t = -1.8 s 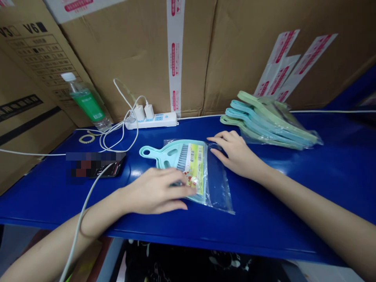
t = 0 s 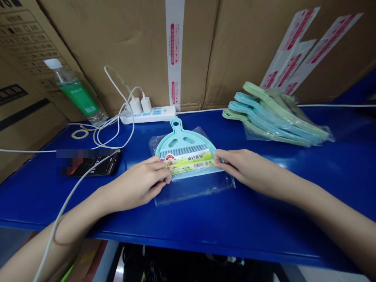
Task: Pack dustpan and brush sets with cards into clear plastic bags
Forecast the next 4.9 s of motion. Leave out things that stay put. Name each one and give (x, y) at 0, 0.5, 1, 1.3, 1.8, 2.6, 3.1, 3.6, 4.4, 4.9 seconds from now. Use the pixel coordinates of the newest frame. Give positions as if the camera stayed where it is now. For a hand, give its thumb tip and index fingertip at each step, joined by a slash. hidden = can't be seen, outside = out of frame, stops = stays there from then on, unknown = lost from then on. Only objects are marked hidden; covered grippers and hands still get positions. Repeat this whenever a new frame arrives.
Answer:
left hand: (166, 180)/(168, 189) (162, 189)/(165, 193) (169, 185)/(167, 188) (169, 180)/(164, 188) (172, 173)/(170, 180) (171, 178)/(169, 186) (168, 174)/(168, 179) (163, 168)/(173, 168) (170, 171)/(184, 169) (147, 167)/(160, 173)
right hand: (216, 162)/(224, 170) (222, 173)/(226, 181) (217, 170)/(223, 176) (214, 168)/(230, 179) (217, 174)/(219, 174) (214, 179)/(222, 191) (211, 172)/(217, 178) (217, 169)/(211, 165) (198, 178)/(192, 174) (218, 174)/(220, 182)

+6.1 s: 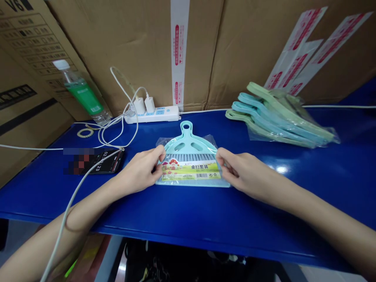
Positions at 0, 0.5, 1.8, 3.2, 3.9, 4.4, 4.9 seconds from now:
left hand: (159, 166)/(159, 165) (164, 164)/(166, 167) (151, 166)/(155, 174) (164, 168)/(179, 167) (145, 165)/(165, 172) (142, 164)/(159, 169) (160, 167)/(157, 172)
right hand: (223, 167)/(223, 168) (215, 162)/(209, 163) (221, 168)/(229, 180) (216, 165)/(189, 166) (224, 169)/(208, 176) (229, 171)/(230, 181) (220, 169)/(231, 172)

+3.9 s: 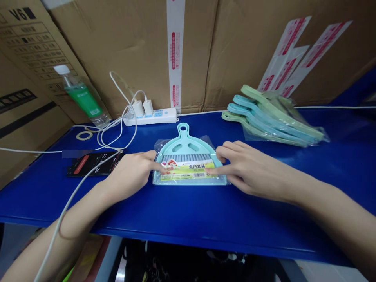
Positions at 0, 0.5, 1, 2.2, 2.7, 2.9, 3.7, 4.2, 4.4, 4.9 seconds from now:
left hand: (144, 166)/(164, 172) (141, 165)/(158, 170) (159, 167)/(156, 172) (175, 198)/(188, 183) (165, 197)/(177, 179) (161, 195)/(174, 179) (161, 184)/(158, 174) (169, 168)/(157, 164) (164, 162)/(155, 167) (150, 150)/(146, 154)
right hand: (221, 169)/(206, 176) (226, 170)/(227, 180) (217, 169)/(227, 172) (180, 207)/(180, 171) (193, 210)/(191, 172) (208, 210)/(200, 173) (214, 200)/(207, 168) (211, 163)/(214, 167) (215, 148)/(227, 151) (224, 144)/(229, 154)

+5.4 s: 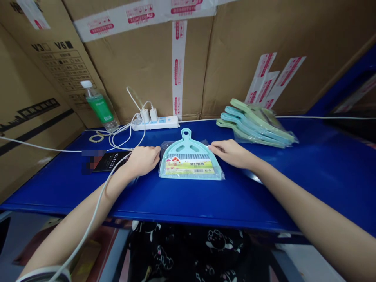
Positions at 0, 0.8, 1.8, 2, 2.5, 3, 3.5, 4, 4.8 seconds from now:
right hand: (206, 147)/(219, 155) (215, 147)/(230, 151) (215, 148)/(228, 153) (216, 149)/(227, 153) (216, 149)/(226, 154) (217, 149)/(225, 154) (217, 149)/(224, 154) (217, 149)/(224, 155) (221, 146)/(225, 151)

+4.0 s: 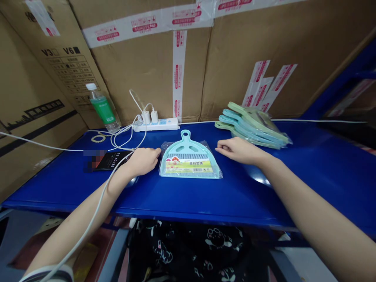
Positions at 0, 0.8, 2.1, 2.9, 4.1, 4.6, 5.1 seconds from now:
light blue dustpan and brush set in clear bag: (189, 157) (189, 157) (189, 157) (189, 157) (187, 149) (179, 143) (179, 144)
left hand: (153, 157)/(155, 158) (154, 157)/(155, 158) (154, 157)/(156, 158) (154, 155)/(159, 149) (164, 159)/(173, 156) (163, 156)/(170, 151) (164, 158)/(169, 155)

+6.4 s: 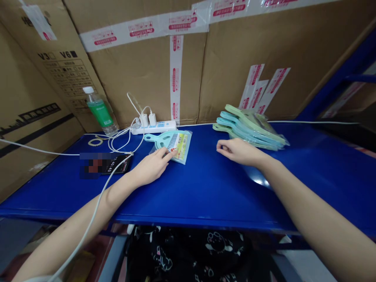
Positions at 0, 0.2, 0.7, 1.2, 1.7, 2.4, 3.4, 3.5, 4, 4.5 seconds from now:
green dustpan set in clear bag: (247, 141) (247, 141) (247, 141) (247, 141) (247, 141) (250, 141) (246, 141) (246, 141) (247, 145) (239, 155)
stack of bagged blue and green dustpans: (252, 128) (252, 128) (252, 128) (252, 128) (252, 128) (252, 128) (250, 127) (251, 127) (251, 131) (242, 132)
left hand: (166, 162)/(177, 153) (166, 162)/(177, 152) (165, 164)/(176, 154) (168, 165)/(178, 158) (168, 166)/(175, 163) stops
right hand: (217, 150)/(220, 154) (218, 150)/(220, 154) (218, 150)/(220, 154) (221, 147)/(220, 152) (227, 140)/(224, 141) (228, 142)/(221, 143) (220, 131)/(213, 130) (221, 131)/(213, 131) (219, 136)/(212, 138) (215, 139)/(206, 142)

